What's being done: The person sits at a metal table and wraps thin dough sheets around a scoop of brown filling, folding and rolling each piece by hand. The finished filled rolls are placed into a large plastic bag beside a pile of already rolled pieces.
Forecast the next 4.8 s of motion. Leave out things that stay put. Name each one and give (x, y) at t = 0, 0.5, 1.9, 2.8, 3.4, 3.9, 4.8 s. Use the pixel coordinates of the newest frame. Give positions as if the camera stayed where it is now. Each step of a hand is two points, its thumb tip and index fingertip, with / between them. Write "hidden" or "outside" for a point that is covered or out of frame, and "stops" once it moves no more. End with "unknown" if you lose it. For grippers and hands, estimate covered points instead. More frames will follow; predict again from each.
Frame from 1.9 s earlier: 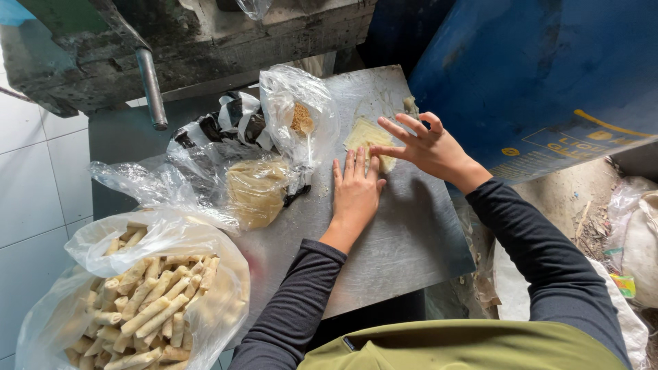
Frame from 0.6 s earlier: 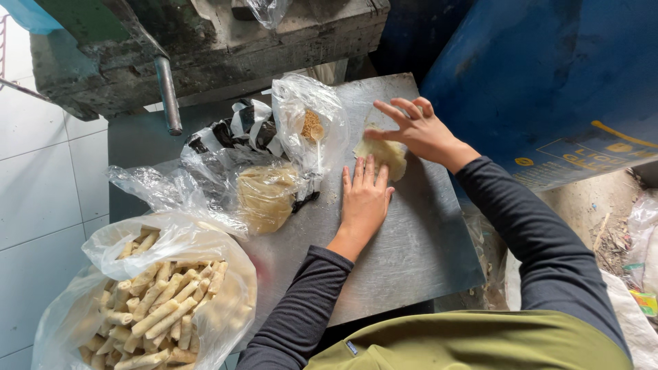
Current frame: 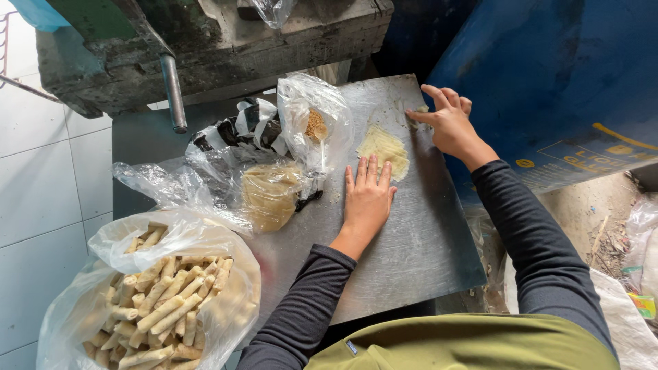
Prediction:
thin pale dough sheet: (383, 157) (383, 157) (383, 157) (384, 145) (350, 197) (361, 188) (349, 208)
left hand: (396, 188)/(388, 160) (394, 188)/(386, 160) (378, 173)/(369, 169) (382, 141)/(384, 142) (345, 183)/(351, 181) (353, 181)/(352, 179) (340, 206)/(325, 204)
right hand: (445, 129)/(406, 116) (409, 132)/(373, 130) (418, 169)/(414, 156) (398, 127)/(400, 123) (351, 172)/(354, 165) (372, 185)/(360, 184) (338, 167)/(340, 158)

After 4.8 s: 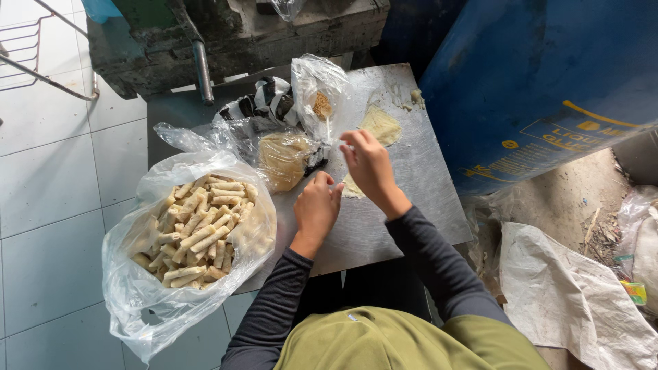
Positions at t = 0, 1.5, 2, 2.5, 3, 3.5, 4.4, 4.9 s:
small clear plastic spoon: (328, 122) (339, 114) (367, 154) (378, 191) (374, 187) (385, 151) hidden hidden
left hand: (343, 186)/(330, 184) (343, 186)/(338, 182) (341, 186)/(337, 182) (341, 185)/(337, 181) (341, 185)/(338, 180) (340, 185)/(340, 177) (354, 192)/(350, 189) (353, 197)/(353, 189)
right hand: (341, 148)/(343, 140) (348, 121)/(343, 117) (393, 173)/(386, 166) (402, 203)/(395, 198) (401, 198)/(389, 190) (410, 171)/(407, 163) (371, 186)/(373, 183) (362, 190)/(362, 184)

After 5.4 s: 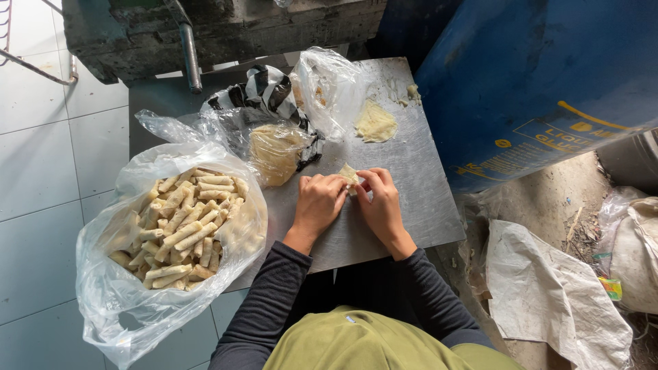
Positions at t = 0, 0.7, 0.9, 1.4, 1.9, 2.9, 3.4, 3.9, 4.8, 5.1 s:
thin pale dough sheet: (350, 179) (346, 174) (344, 171) (343, 171) (344, 170) (343, 171) (257, 183) hidden hidden hidden
thin pale dough sheet: hidden hidden hidden hidden hidden hidden (373, 129) (368, 126) (359, 160) (365, 159)
left hand: (346, 190)/(346, 184) (344, 172)/(343, 170) (339, 169)/(340, 164) (342, 175)/(333, 174) (342, 171)/(335, 172) (339, 158)/(331, 157) (259, 201)/(254, 202) (306, 180)/(305, 167) (322, 122)/(313, 103) (313, 125)/(304, 121)
right hand: (358, 186)/(359, 173) (354, 174)/(351, 173) (351, 169)/(352, 168) (345, 175)/(354, 173) (348, 169)/(352, 167) (343, 153)/(351, 150) (388, 129)/(385, 131) (371, 138)/(370, 137) (358, 148)/(355, 141) (330, 126)/(334, 117)

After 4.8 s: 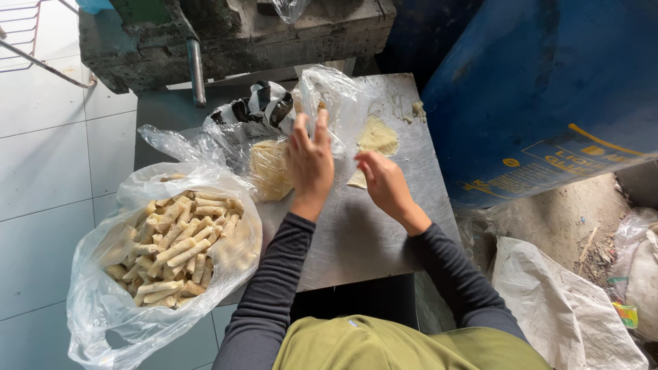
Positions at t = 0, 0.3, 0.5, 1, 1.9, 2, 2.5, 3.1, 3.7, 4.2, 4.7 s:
thin pale dough sheet: (358, 179) (361, 180) (361, 180) (361, 180) (361, 180) (361, 180) (361, 180) (372, 177) stops
small clear plastic spoon: hidden (329, 129) (330, 125) (331, 121) (381, 169) (383, 178) (385, 178) (382, 178) (379, 176) (376, 146) hidden
left hand: (327, 135)/(319, 116) (317, 138)/(308, 133) (316, 142)/(307, 132) (321, 147)/(311, 133) (348, 181)/(341, 177) (347, 178)/(341, 176) (340, 179)/(339, 174) (348, 184)/(340, 176) (348, 182)/(341, 181) (352, 177)/(354, 170) (363, 180)/(365, 178)
right hand: (361, 161)/(359, 154) (335, 138)/(339, 130) (338, 135)/(340, 129) (337, 120)/(336, 118) (399, 185)/(396, 180) (401, 190)/(397, 187) (403, 185)/(401, 183) (407, 187)/(400, 181) (397, 184)/(391, 178) (399, 161)/(397, 158) (387, 155)/(389, 150)

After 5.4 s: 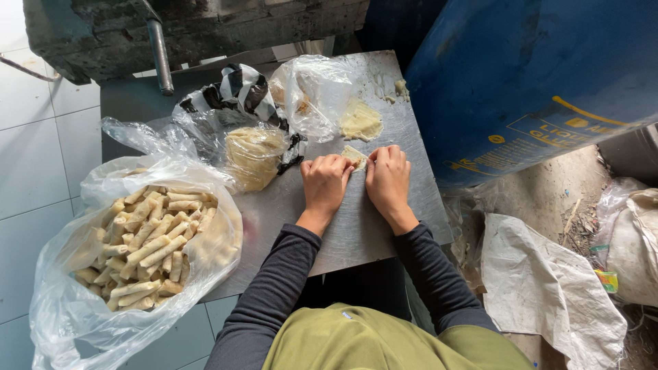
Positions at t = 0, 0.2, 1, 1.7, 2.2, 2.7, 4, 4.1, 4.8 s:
thin pale dough sheet: (354, 158) (354, 159) (351, 157) (349, 153) (346, 154) (347, 150) (338, 151) (312, 162) hidden
left hand: (353, 168)/(348, 166) (352, 168)/(349, 166) (348, 171)/(349, 164) (347, 155)/(345, 152) (348, 155)/(346, 152) (347, 146)/(342, 145) (346, 150)/(333, 146) (317, 166)/(306, 165) (246, 213)/(239, 194)
right hand: (369, 161)/(373, 158) (369, 159)/(372, 155) (359, 165)/(360, 153) (352, 158)/(349, 156) (350, 156)/(354, 153) (347, 149)/(352, 145) (356, 133)/(357, 124) (356, 130)/(357, 126) (349, 167)/(349, 165)

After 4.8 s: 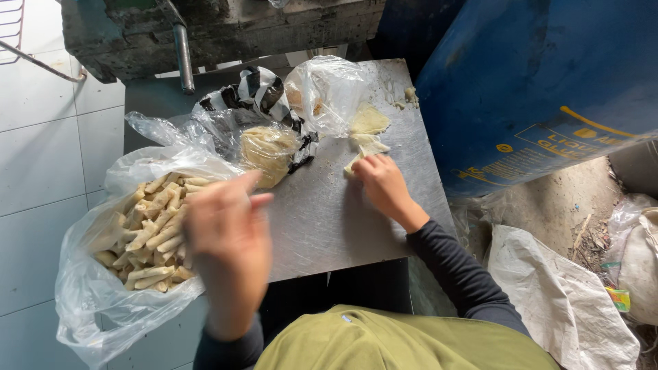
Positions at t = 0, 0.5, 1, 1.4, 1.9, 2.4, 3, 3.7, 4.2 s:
thin pale dough sheet: (356, 165) (367, 170) (354, 177) stops
thin pale dough sheet: (369, 146) (364, 149) (380, 160) (389, 168) stops
small clear plastic spoon: hidden hidden hidden hidden (329, 110) (332, 111) (342, 106) (328, 118) (360, 144)
left hand: (257, 209)/(252, 190) (354, 170)/(345, 159) (342, 186)/(333, 180) (343, 183)/(337, 174) (298, 119)/(278, 93) (311, 141)/(289, 112) (334, 162)/(319, 150) (344, 178)/(333, 176) (334, 179)/(330, 174)
right hand: (358, 171)/(358, 169) (381, 154)/(377, 148) (387, 147)/(384, 146) (403, 153)/(410, 150) (329, 121)/(333, 107) (336, 110)/(335, 104) (348, 117)/(347, 108) (333, 127)/(332, 122) (384, 158)/(377, 150)

